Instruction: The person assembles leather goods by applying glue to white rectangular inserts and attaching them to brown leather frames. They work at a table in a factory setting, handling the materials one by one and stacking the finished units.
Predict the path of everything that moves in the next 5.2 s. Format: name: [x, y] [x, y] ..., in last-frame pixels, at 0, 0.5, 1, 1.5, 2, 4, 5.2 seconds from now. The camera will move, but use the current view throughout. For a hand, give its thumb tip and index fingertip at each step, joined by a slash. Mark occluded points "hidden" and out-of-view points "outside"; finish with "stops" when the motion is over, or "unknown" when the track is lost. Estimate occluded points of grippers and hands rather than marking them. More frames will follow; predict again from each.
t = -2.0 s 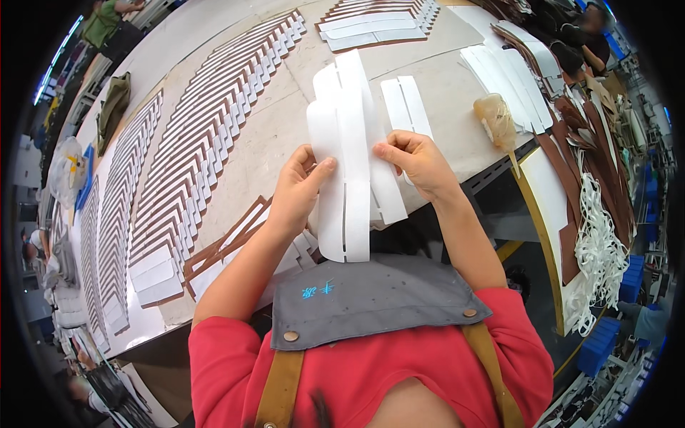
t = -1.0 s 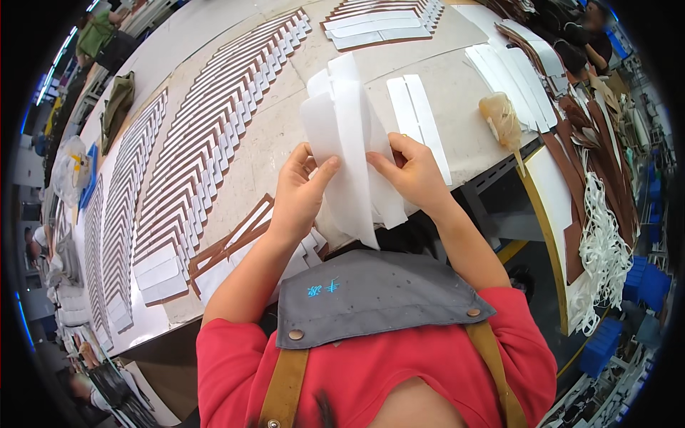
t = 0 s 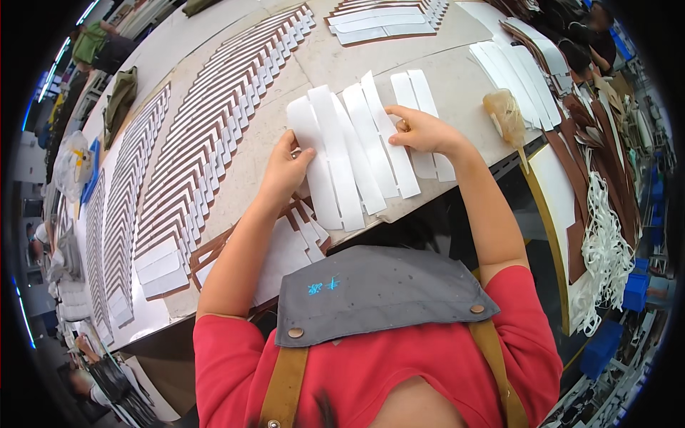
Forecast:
glue squeeze bottle: [505, 116] [505, 116] [505, 116] [505, 116] [505, 116] [503, 115] [338, 47]
white slotted insert: [324, 160] [323, 159] [345, 166] [343, 144] [333, 148] [341, 151] [341, 151]
white slotted insert: [353, 160] [351, 159] [381, 140] stops
white slotted insert: [382, 137] [382, 132] [390, 104] [426, 131] stops
white slotted insert: [418, 105] [418, 105] [418, 105] [444, 99] [445, 101] [445, 95] [445, 95]
left hand: [313, 150]/[311, 134] [306, 145]/[303, 134] [367, 101]/[363, 87] [363, 157]/[367, 129] [348, 142]/[351, 120] [331, 170]/[332, 152] [325, 165]/[323, 149]
right hand: [391, 139]/[386, 116] [392, 136]/[387, 102] [420, 129]/[410, 123] [452, 114]/[452, 111] [447, 119]/[454, 111] [491, 109]/[511, 107] [346, 43]/[354, 41]

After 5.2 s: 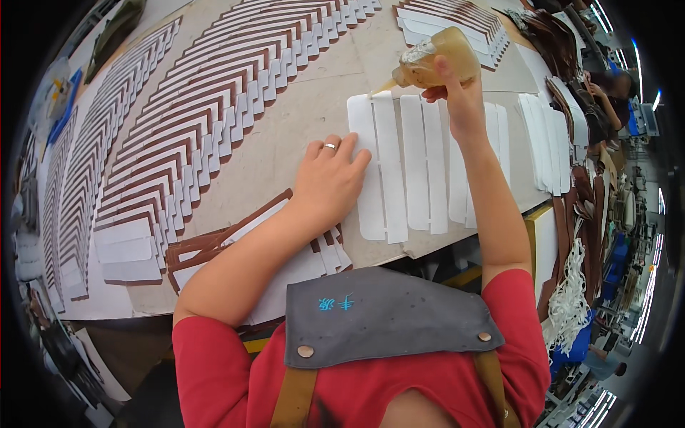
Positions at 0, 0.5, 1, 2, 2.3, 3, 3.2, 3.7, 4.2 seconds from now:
glue squeeze bottle: [437, 61] [434, 76] [441, 143] [443, 66] [445, 113] [462, 218] [495, 143] [452, 70] [461, 102]
right hand: [440, 58]/[435, 54] [438, 72]/[434, 70] [443, 145]/[442, 130] [447, 60]/[440, 60] [447, 109]/[443, 102] [441, 258]/[473, 173] [492, 163]/[496, 121] [447, 67]/[455, 61] [465, 99]/[460, 93]

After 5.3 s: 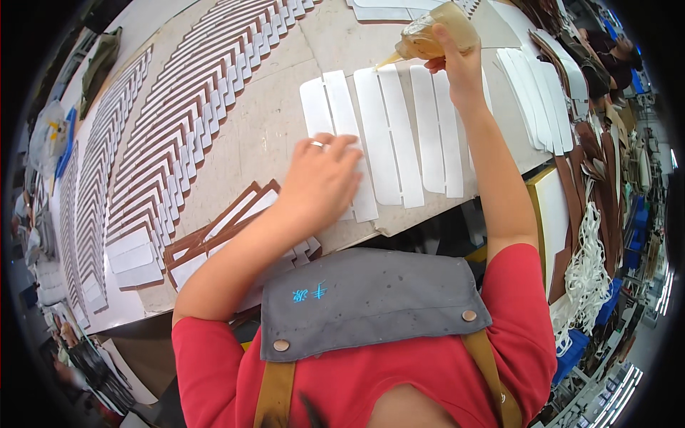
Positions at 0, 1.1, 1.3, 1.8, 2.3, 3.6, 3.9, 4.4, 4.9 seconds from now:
glue squeeze bottle: [437, 33] [471, 99] [457, 43] [444, 54] [467, 154] [455, 41] [464, 71] [479, 147] [495, 53]
left hand: [350, 173]/[354, 155] [366, 179]/[372, 165] [363, 175]/[369, 165] [364, 177]/[370, 166] [364, 174]/[370, 165] [363, 176]/[370, 167] [362, 176]/[369, 166] [364, 175]/[370, 164] [404, 186]/[410, 170]
right hand: [438, 27]/[433, 30] [480, 96]/[465, 88] [462, 40]/[454, 37] [446, 47]/[445, 49] [460, 178]/[474, 120] [451, 39]/[466, 35] [461, 68]/[470, 64] [485, 144]/[483, 126] [500, 51]/[492, 47]

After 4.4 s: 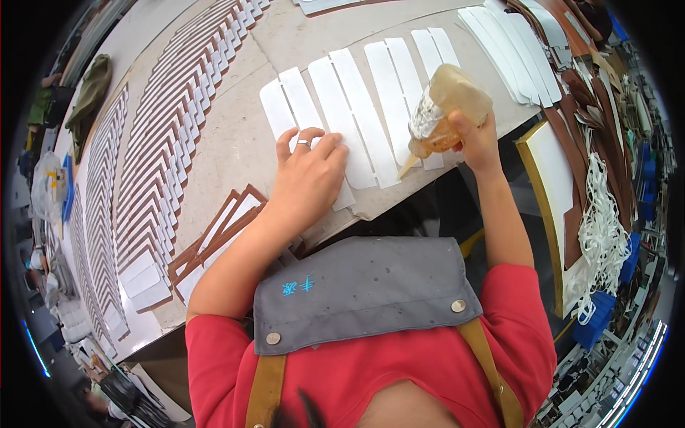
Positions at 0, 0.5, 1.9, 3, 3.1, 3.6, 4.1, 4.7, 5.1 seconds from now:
glue squeeze bottle: [448, 110] [448, 12] [466, 21] [489, 125] [487, 139] [499, 37] [455, 13] [476, 58] [493, 107]
left hand: [337, 163]/[341, 151] [379, 167]/[382, 149] [387, 158]/[390, 146] [387, 157]/[390, 144] [389, 157]/[390, 144] [400, 166]/[402, 152] [392, 178]/[403, 160] [403, 166]/[412, 154] [400, 158]/[407, 152]
right hand: [452, 106]/[450, 88] [450, 7]/[445, 7] [470, 18]/[463, 18] [479, 155]/[495, 94] [469, 180]/[497, 106] [497, 42]/[502, 26] [447, 4]/[446, 4] [478, 53]/[481, 51] [496, 104]/[494, 91]

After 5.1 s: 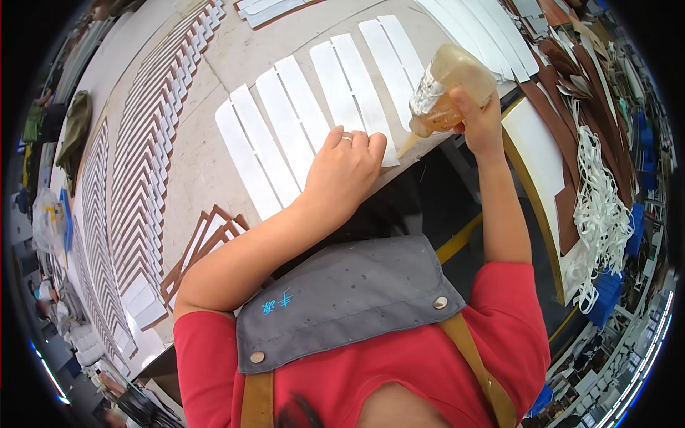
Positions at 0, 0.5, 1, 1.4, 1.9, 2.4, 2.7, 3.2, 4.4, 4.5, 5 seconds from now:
glue squeeze bottle: [451, 90] [481, 42] outside [440, 4] [469, 60] outside outside [475, 52] outside outside [464, 14]
left hand: [358, 159]/[363, 152] [365, 151]/[357, 135] [400, 121]/[392, 109] [394, 132]/[389, 110] [392, 127]/[388, 110] [395, 119]/[387, 106] [393, 120]/[386, 107] [395, 117]/[388, 105] stops
right hand: [450, 86]/[452, 71] [505, 37]/[476, 34] outside outside [470, 54]/[471, 50] outside outside [474, 52]/[480, 40] outside outside [463, 8]/[470, 7]

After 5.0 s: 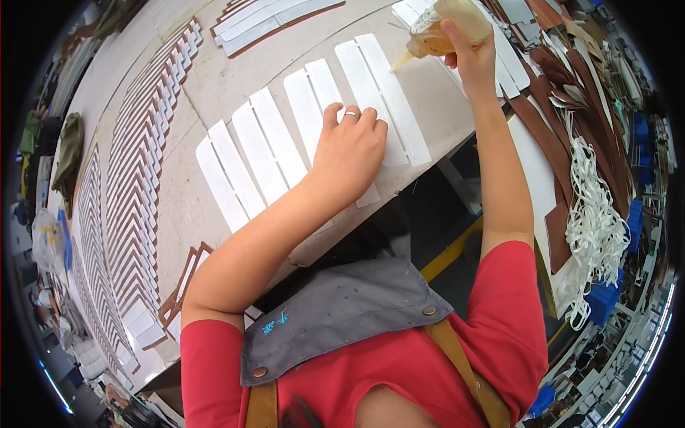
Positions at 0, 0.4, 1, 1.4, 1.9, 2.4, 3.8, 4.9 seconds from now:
glue squeeze bottle: [447, 28] [481, 87] [456, 94] [428, 102] stops
white slotted insert: [231, 185] [231, 185] [231, 185] [255, 181] [177, 223] [202, 302] [216, 311] [215, 309]
left hand: [372, 143]/[367, 135] [373, 140]/[368, 130] [244, 243]/[233, 229] [270, 250]/[267, 247] [140, 307]/[137, 303] [182, 344]/[177, 344] [199, 347]/[187, 330] [220, 332]/[208, 319]
right hand: [445, 23]/[453, 19] [480, 85]/[486, 74] [443, 74]/[456, 52] [392, 71]/[397, 43] [218, 190]/[227, 145] [243, 282]/[234, 239] [256, 294]/[236, 284] [210, 292]/[198, 285]

